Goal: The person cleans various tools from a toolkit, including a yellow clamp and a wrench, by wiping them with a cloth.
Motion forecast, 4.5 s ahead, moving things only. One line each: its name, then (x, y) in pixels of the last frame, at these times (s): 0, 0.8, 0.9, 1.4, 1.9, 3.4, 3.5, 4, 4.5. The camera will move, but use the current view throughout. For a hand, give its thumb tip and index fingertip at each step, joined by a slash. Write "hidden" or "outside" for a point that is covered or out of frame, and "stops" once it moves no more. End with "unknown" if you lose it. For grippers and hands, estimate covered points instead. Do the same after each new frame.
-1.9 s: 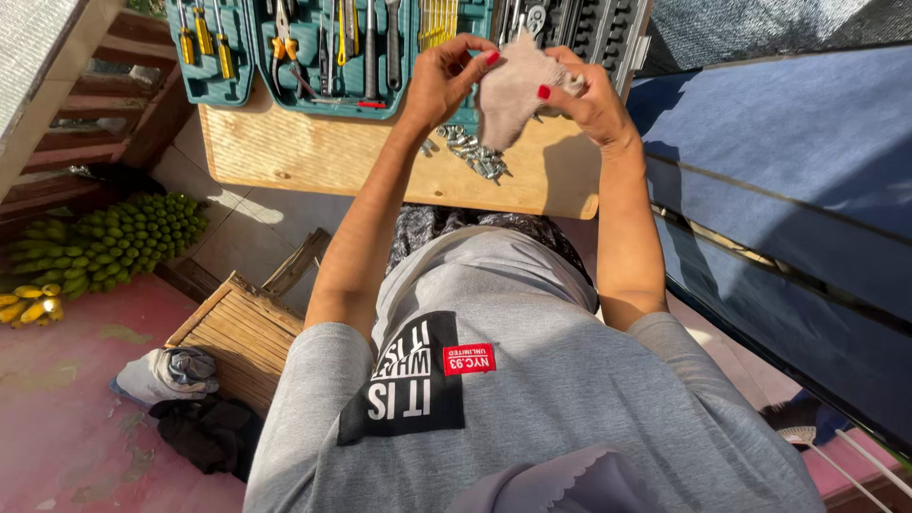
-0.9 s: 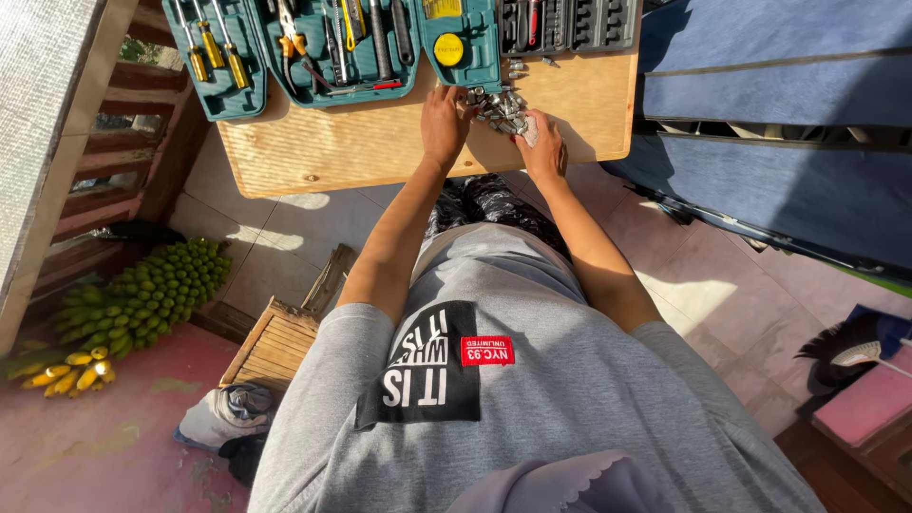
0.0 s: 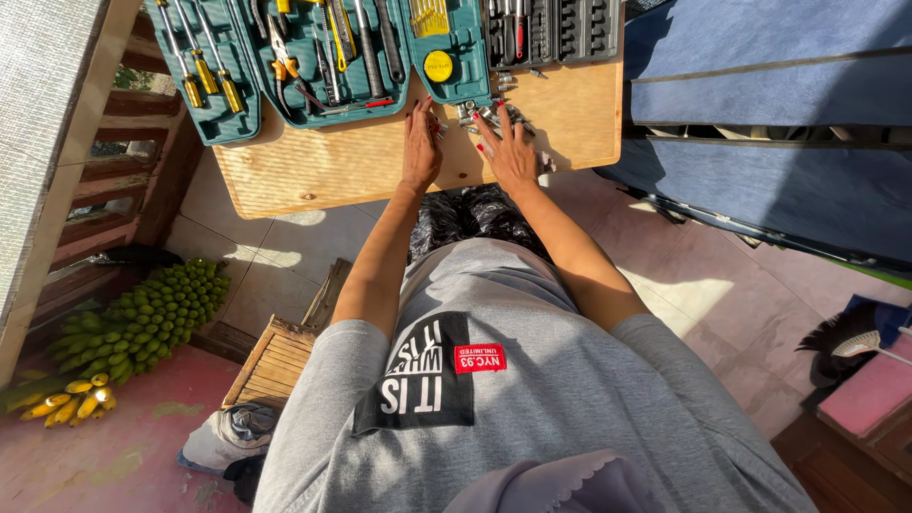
pale pink cloth: (544, 162) (579, 135) (584, 132) (609, 112) hidden (546, 66) (570, 23) outside outside
chrome socket: hidden hidden hidden hidden hidden (493, 62) (505, 44) outside outside
pile of small metal socket bits: (494, 118) (492, 109) (490, 107) (509, 95) stops
left hand: (430, 130)/(430, 96) (448, 131)/(448, 108) (449, 139)/(445, 109) (434, 140)/(435, 124) (424, 135)/(421, 134) (492, 72)/(497, 34) (509, 61)/(509, 12) outside outside
right hand: (482, 148)/(476, 117) (511, 126)/(509, 90) (512, 125)/(511, 89) (570, 70)/(581, 42) (532, 79)/(530, 63) (586, 53)/(583, 25) (608, 41)/(602, 12) (659, 22)/outside outside

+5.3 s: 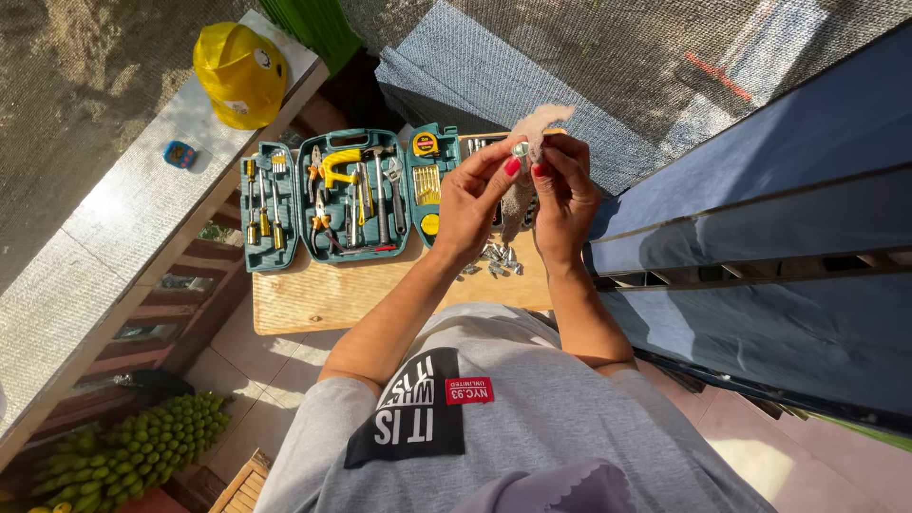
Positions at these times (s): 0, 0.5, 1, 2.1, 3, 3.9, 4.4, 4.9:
pale pink cloth: (530, 150) (541, 156) (523, 176) (535, 184) (531, 171) (537, 170) (533, 172) (522, 179)
chrome socket: (520, 150) (515, 165) (513, 190) (516, 184) stops
left hand: (513, 168)/(520, 142) (516, 184)/(511, 148) (507, 203)/(511, 186) (515, 195)/(520, 162) (512, 194)/(518, 171) (516, 199)/(522, 164) (520, 209)/(519, 177) (512, 197)/(522, 173)
right hand: (538, 168)/(539, 150) (565, 161)/(546, 147) (528, 197)/(528, 181) (533, 185)/(528, 173) (531, 187)/(528, 177) (530, 194)/(528, 183) (528, 192)/(530, 180) (529, 184)/(527, 171)

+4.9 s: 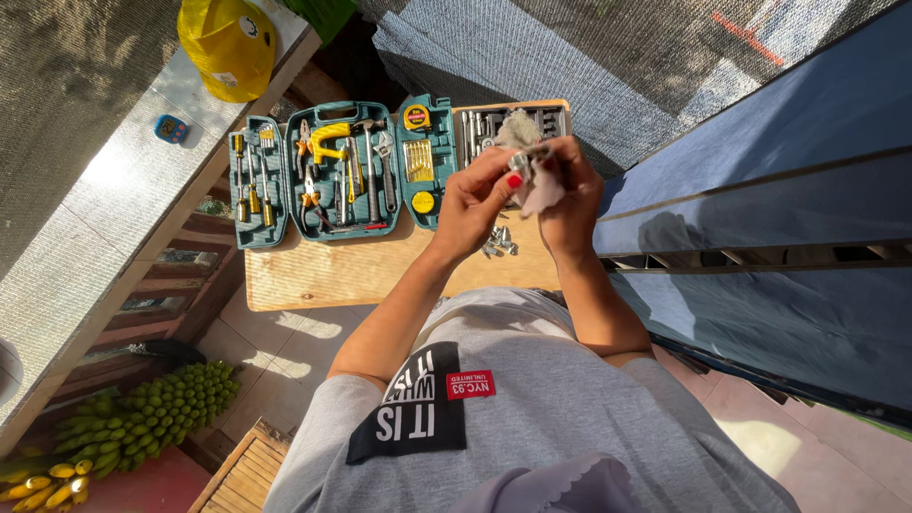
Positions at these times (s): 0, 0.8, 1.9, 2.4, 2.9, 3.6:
chrome socket: (519, 162) (498, 158) (498, 157) (493, 166) hidden hidden
left hand: (519, 178)/(530, 153) (500, 168)/(502, 146) (498, 168)/(492, 148) (493, 180)/(488, 160) (499, 187)/(499, 169) (514, 190)/(513, 175)
right hand: (537, 165)/(536, 150) (516, 174)/(521, 155) (525, 182)/(535, 151) (526, 192)/(523, 174) (522, 184)/(519, 145) (520, 210)/(529, 192)

